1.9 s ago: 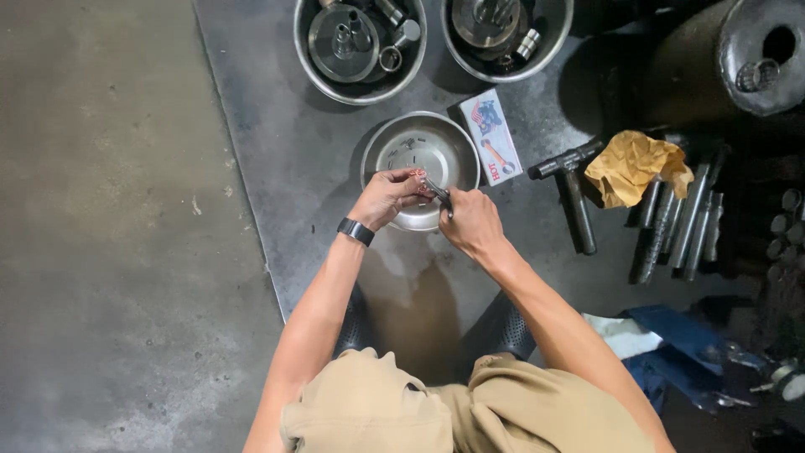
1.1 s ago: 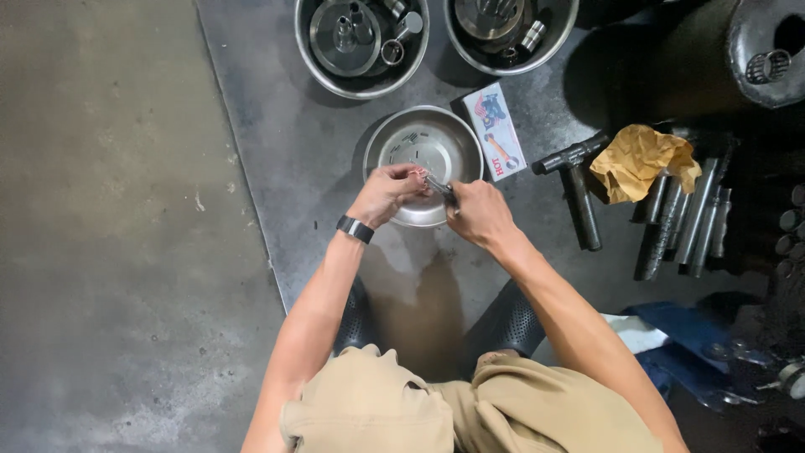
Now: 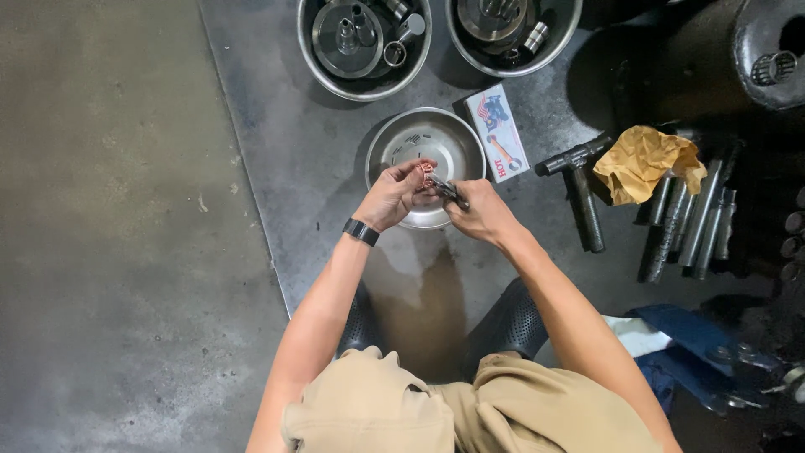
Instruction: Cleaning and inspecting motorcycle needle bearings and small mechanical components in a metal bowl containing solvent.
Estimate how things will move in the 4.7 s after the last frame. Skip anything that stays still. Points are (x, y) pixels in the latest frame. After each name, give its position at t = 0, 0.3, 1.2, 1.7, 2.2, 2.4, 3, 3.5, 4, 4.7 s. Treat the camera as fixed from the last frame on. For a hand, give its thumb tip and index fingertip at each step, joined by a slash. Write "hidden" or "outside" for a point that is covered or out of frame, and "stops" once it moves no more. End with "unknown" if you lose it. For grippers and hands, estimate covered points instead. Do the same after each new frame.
metal pliers: (453, 194) (455, 193) (493, 181) (483, 187) (499, 183) (489, 187) (543, 203) stops
copper needle bearing cage: (425, 171) (426, 172) (411, 161) (401, 151) (405, 151) (407, 161) (426, 170) stops
silver needle bearing cage: (395, 53) (395, 53) (395, 53) (395, 53) (395, 53) (395, 53) (394, 58) (422, 99) (418, 153) (431, 174)
shallow steel bowl: (425, 167) (425, 167) (426, 167) (424, 159) (441, 143) (429, 160) (425, 169) stops
left hand: (417, 170)/(433, 163) (422, 174)/(434, 167) (412, 160)/(413, 152) (396, 154)/(403, 149) (402, 154)/(403, 147) (411, 168)/(398, 142) (405, 76)/(395, 75) (414, 114)/(420, 103) (401, 163)/(406, 137) (423, 177)/(432, 161)
right hand: (450, 202)/(454, 200) (452, 201)/(459, 204) (481, 179)/(485, 176) (463, 191)/(464, 203) (477, 181)/(472, 186) (469, 190)/(467, 202) (531, 219)/(551, 205) (455, 206)/(452, 195) (438, 193)/(443, 188) (442, 165)/(445, 156)

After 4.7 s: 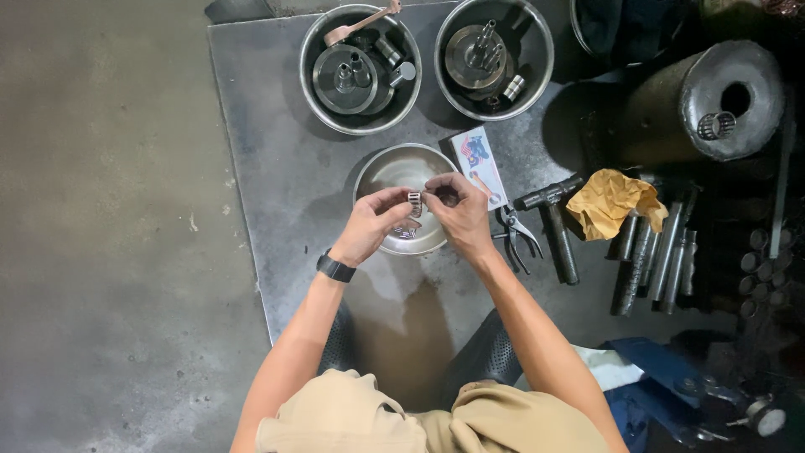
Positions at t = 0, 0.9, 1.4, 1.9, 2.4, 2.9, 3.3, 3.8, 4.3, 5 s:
metal pliers: (517, 233) (517, 233) (517, 233) (517, 233) (517, 233) (517, 233) (517, 233) (517, 233) (517, 233) (524, 268)
silver needle bearing cage: (414, 204) (401, 213) (413, 215) (414, 209) (422, 211) (393, 206) (393, 211) (402, 216) (418, 216) (403, 204)
left hand: (406, 206)/(416, 192) (400, 209)/(409, 207) (408, 211)/(416, 208) (405, 207)/(415, 204) (408, 209)/(418, 207) (389, 202)/(396, 202) (391, 207)/(398, 204) (399, 210)/(406, 205) (408, 212)/(414, 210) (400, 199)/(410, 200)
right hand: (424, 195)/(428, 188) (434, 195)/(424, 200) (420, 211)/(421, 202) (422, 208)/(426, 205) (423, 206)/(427, 205) (415, 234)/(418, 231) (424, 228)/(424, 219) (416, 207)/(415, 199) (419, 210)/(424, 203) (524, 266)/(519, 248)

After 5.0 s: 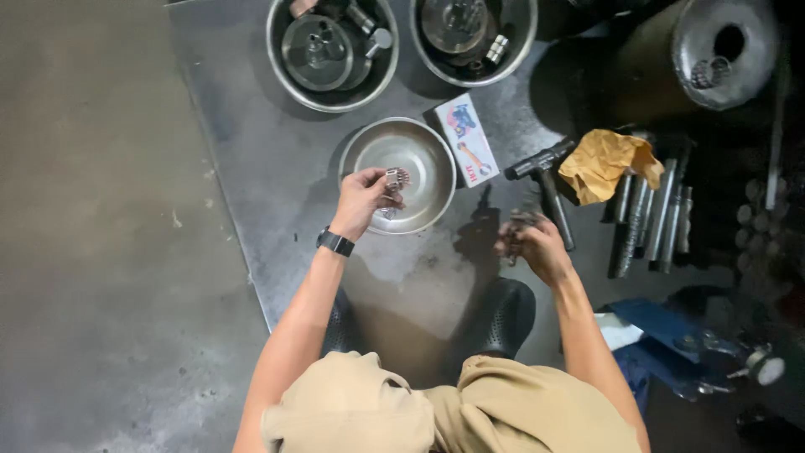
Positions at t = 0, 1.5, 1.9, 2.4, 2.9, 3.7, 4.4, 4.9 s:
metal pliers: (518, 234) (475, 223) (496, 229) stops
silver needle bearing cage: (391, 179) (387, 180) (385, 177) (374, 182) (400, 192) (362, 176) (361, 182) (388, 185)
left hand: (388, 174)/(398, 174) (385, 175)/(392, 173) (379, 173)/(384, 169) (372, 179)/(380, 175) (391, 189)/(396, 185) (358, 171)/(365, 170) (357, 179)/(364, 177) (381, 185)/(387, 181)
right hand: (519, 232)/(513, 215) (488, 228)/(490, 221) (439, 217)/(438, 205) (411, 196)/(411, 184) (402, 187)/(408, 182) (447, 182)/(448, 190) (402, 203)/(402, 192) (397, 178)/(397, 168)

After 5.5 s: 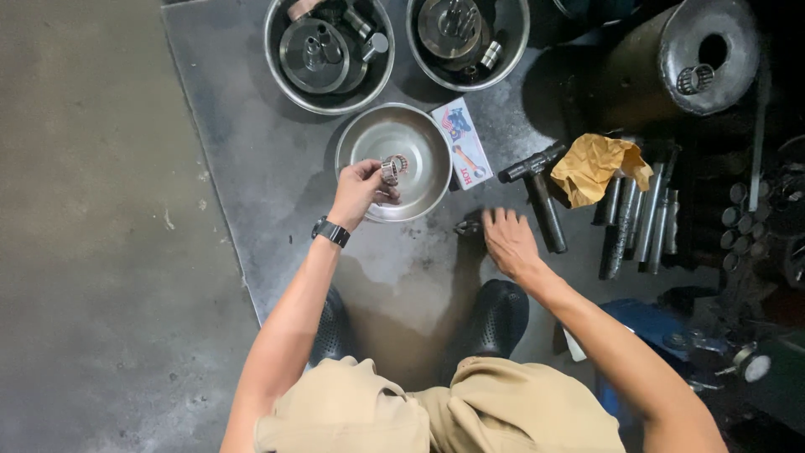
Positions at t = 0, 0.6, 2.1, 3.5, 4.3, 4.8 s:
metal pliers: (484, 226) (429, 176) (444, 191) (474, 222) stops
silver needle bearing cage: (390, 170) (387, 173) (389, 172) (370, 178) (385, 185) (367, 196)
left hand: (382, 168)/(392, 168) (381, 170)/(388, 172) (385, 169)/(391, 170) (367, 176)/(373, 169) (380, 180)/(385, 177) (364, 192)/(371, 189)
right hand: (495, 238)/(490, 205) (447, 181)/(448, 174) (450, 201)/(448, 187) (390, 205)/(391, 198) (391, 178)/(391, 170) (394, 190)/(394, 190)

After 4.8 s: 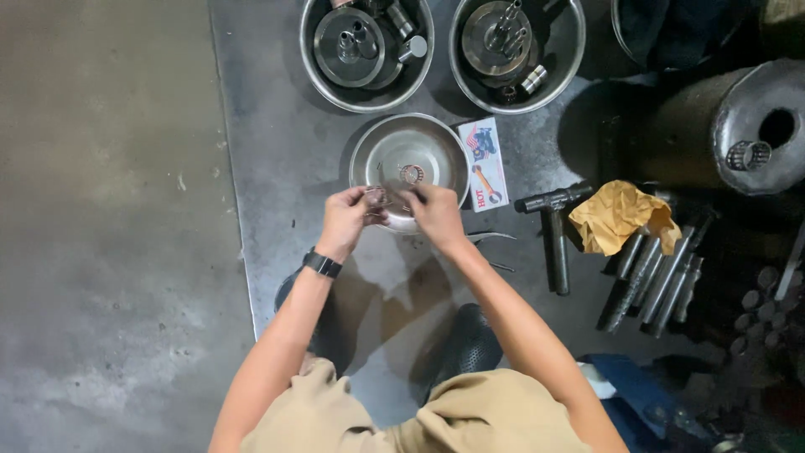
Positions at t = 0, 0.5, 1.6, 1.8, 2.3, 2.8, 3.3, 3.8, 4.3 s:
metal pliers: (481, 245) (481, 245) (481, 245) (481, 245) (456, 255) (408, 195) (411, 201) (395, 267) (395, 267)
silver needle bearing cage: (375, 198) (375, 231) (418, 208) (412, 208) (382, 187) (383, 190) (388, 192) (374, 185) (372, 193)
left hand: (373, 193)/(381, 191) (368, 225)/(376, 222) (407, 204)/(414, 205) (409, 201)/(419, 202) (375, 180)/(385, 184) (376, 184)/(382, 189) (380, 185)/(385, 184) (375, 179)/(379, 183) (371, 187)/(377, 183)
right hand: (404, 196)/(404, 196) (409, 202)/(411, 197) (419, 204)/(423, 201) (426, 211)/(430, 210) (457, 268)/(454, 255) (429, 204)/(431, 182) (428, 211)/(438, 204) (407, 253)/(408, 238) (404, 196)/(407, 185)

